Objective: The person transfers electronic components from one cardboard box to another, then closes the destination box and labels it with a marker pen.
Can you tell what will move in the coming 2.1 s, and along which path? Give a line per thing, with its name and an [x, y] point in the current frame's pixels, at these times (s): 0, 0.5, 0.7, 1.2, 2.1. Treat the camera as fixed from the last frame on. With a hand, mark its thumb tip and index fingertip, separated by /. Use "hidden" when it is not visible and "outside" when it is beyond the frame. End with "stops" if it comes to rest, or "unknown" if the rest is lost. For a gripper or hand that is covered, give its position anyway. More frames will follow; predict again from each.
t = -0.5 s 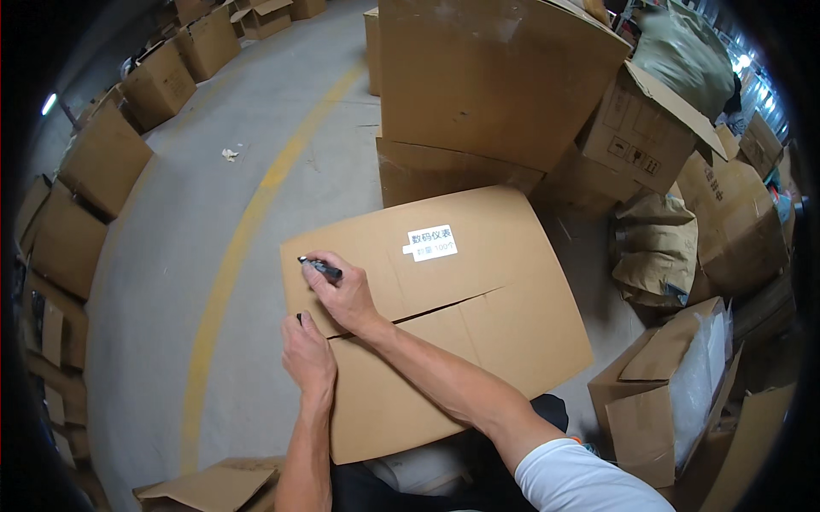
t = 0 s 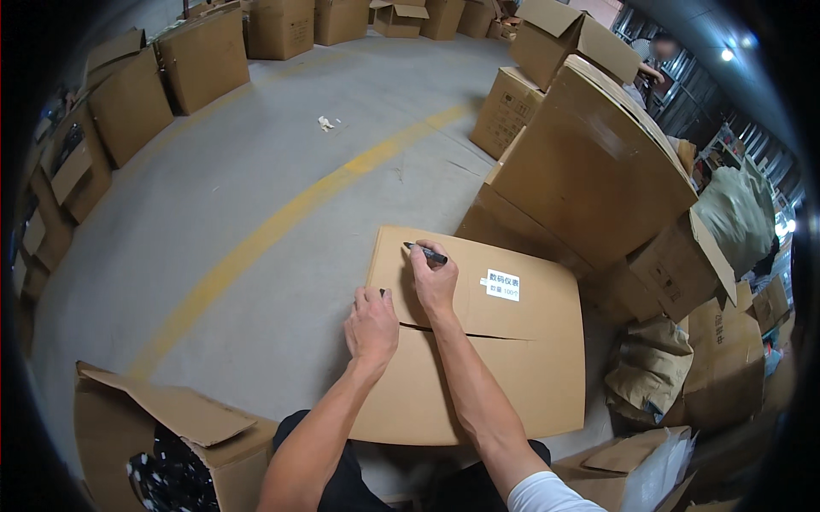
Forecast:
black marker pen: [428, 253] [428, 253] [433, 257] [436, 255] [452, 255]
right hand: [417, 246]/[418, 244] [419, 250]/[419, 250] [424, 251]/[424, 252] [426, 250]/[426, 252] [445, 250]/[445, 250]

